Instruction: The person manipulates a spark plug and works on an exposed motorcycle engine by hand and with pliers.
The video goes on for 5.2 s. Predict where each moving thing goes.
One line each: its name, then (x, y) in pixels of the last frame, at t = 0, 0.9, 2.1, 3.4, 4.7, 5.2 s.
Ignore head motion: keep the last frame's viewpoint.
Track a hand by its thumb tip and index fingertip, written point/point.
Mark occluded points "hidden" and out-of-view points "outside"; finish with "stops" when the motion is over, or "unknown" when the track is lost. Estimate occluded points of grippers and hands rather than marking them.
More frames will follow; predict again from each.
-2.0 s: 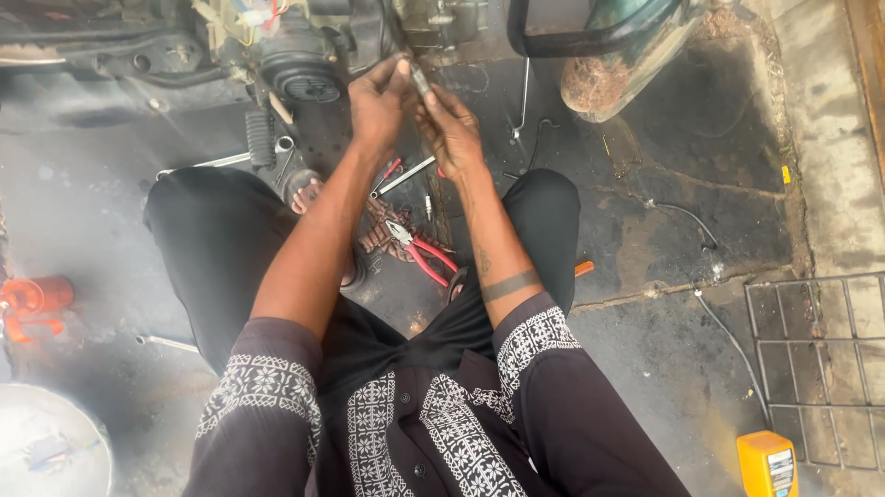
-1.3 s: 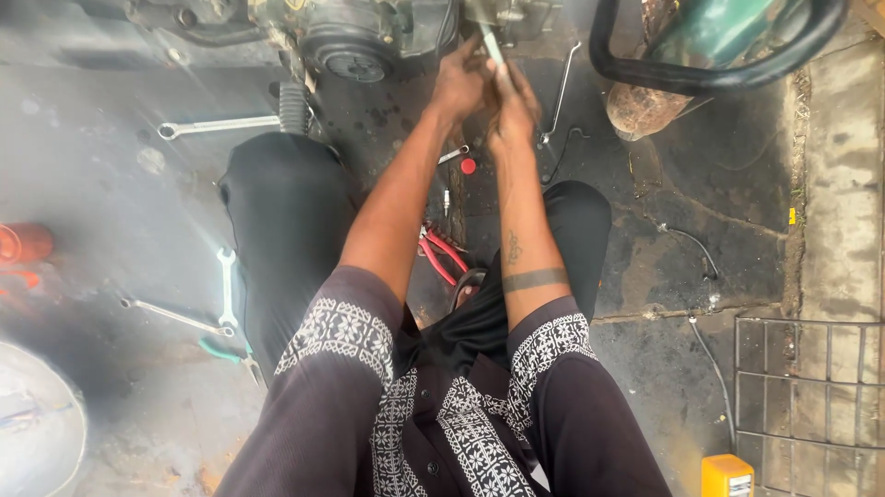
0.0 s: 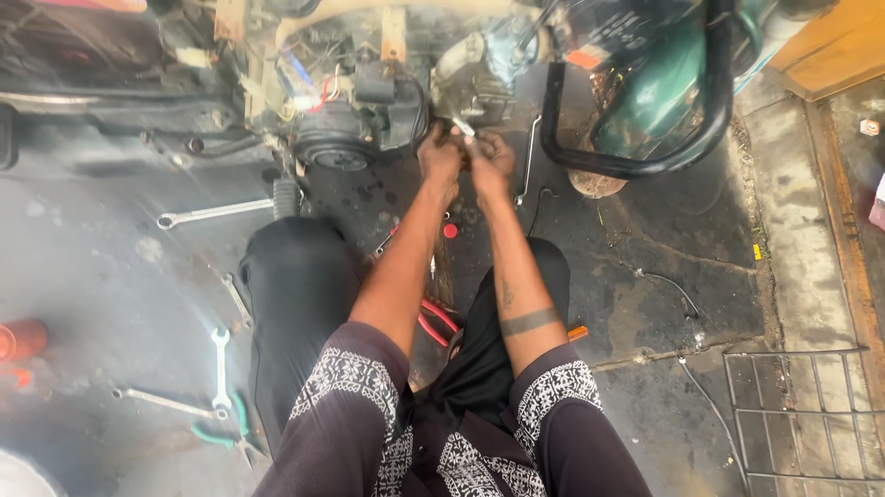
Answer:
right hand: (470, 135)/(472, 133) (471, 136)/(474, 138) (478, 131)/(466, 150) (469, 138)/(474, 143) (477, 129)/(463, 146) (477, 130)/(464, 153)

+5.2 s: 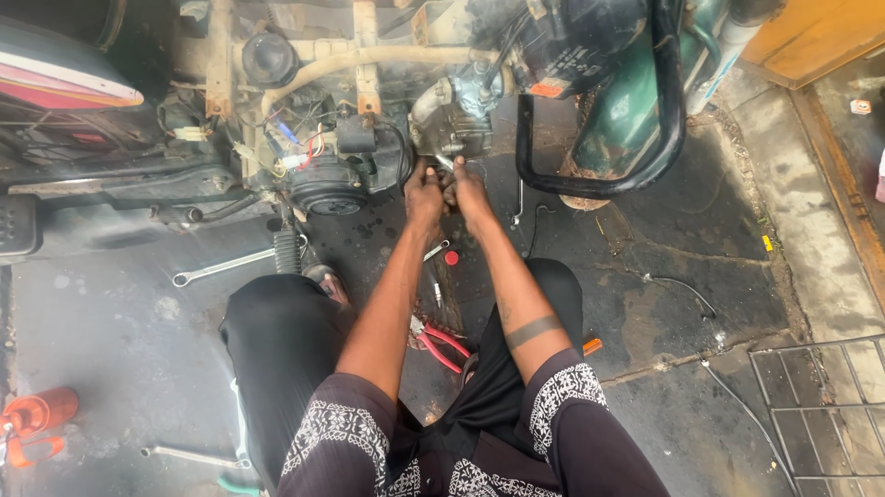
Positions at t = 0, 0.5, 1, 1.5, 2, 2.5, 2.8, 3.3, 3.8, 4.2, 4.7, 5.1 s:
left hand: (432, 174)/(425, 164) (433, 174)/(424, 163) (433, 171)/(425, 158) (431, 165)/(426, 152) (430, 169)/(423, 158) (431, 167)/(424, 156) (429, 166)/(422, 155) (431, 167)/(425, 151) (441, 170)/(422, 155) (426, 167)/(424, 113) (399, 143)/(391, 94) (400, 141)/(394, 101)
right hand: (459, 158)/(451, 180) (459, 157)/(450, 178) (461, 153)/(453, 172) (458, 151)/(446, 171) (457, 149)/(447, 169) (459, 152)/(451, 170) (449, 158)/(454, 161) (448, 156)/(453, 158) (459, 151)/(452, 169) (442, 162)/(445, 164) (441, 170)/(450, 165) (441, 172)/(450, 175)

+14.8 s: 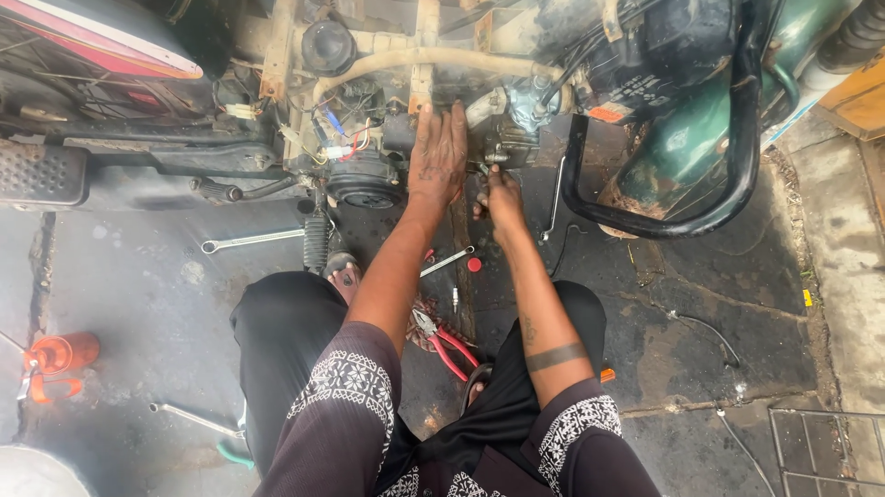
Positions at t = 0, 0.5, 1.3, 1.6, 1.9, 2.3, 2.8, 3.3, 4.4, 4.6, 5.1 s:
long offset ring spanner: (556, 197) (556, 197) (556, 197) (556, 197) (521, 226) (509, 228) (465, 260) (494, 215) (463, 230) (473, 216) (464, 224)
left hand: (452, 147)/(452, 98) (450, 146)/(451, 97) (452, 143)/(452, 125) (447, 141)/(446, 104) (443, 138)/(446, 100) (448, 144)/(453, 103) (454, 151)/(458, 100) (452, 151)/(457, 102) (462, 154)/(462, 104) (465, 217)/(452, 181) (446, 240)/(445, 266)
right hand: (495, 166)/(490, 176) (496, 164)/(491, 168) (462, 290)/(464, 292) (519, 246)/(536, 234) (508, 249)/(521, 256) (497, 241)/(500, 238) (482, 244)/(470, 246) (498, 214)/(484, 208) (474, 222)/(446, 235) (479, 208)/(459, 219) (489, 179)/(475, 203)

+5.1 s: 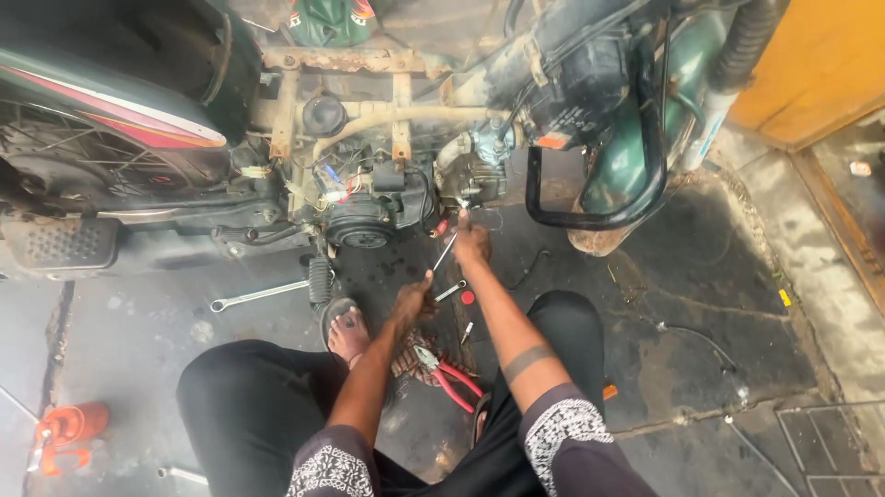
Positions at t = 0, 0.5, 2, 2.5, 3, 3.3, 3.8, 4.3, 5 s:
long offset ring spanner: (445, 251) (446, 259) hidden (567, 296) stops
red spark plug cap on black lead: (441, 228) (441, 228) (455, 233) (480, 209) (473, 202) (472, 200) (466, 198) (469, 213) (475, 201)
left hand: (431, 267)/(433, 292) (434, 271)/(426, 301) (449, 229)/(441, 241) (466, 221)/(471, 231) (468, 217)/(471, 230) (468, 215)/(466, 223) (463, 216)/(464, 218) (469, 223)/(443, 221) (389, 211)/(367, 186)
right hand: (462, 209)/(453, 232) (471, 210)/(455, 234) (478, 248)/(471, 251) (490, 210)/(484, 217) (488, 198)/(476, 201) (486, 198)/(474, 201) (479, 204)/(468, 206) stops

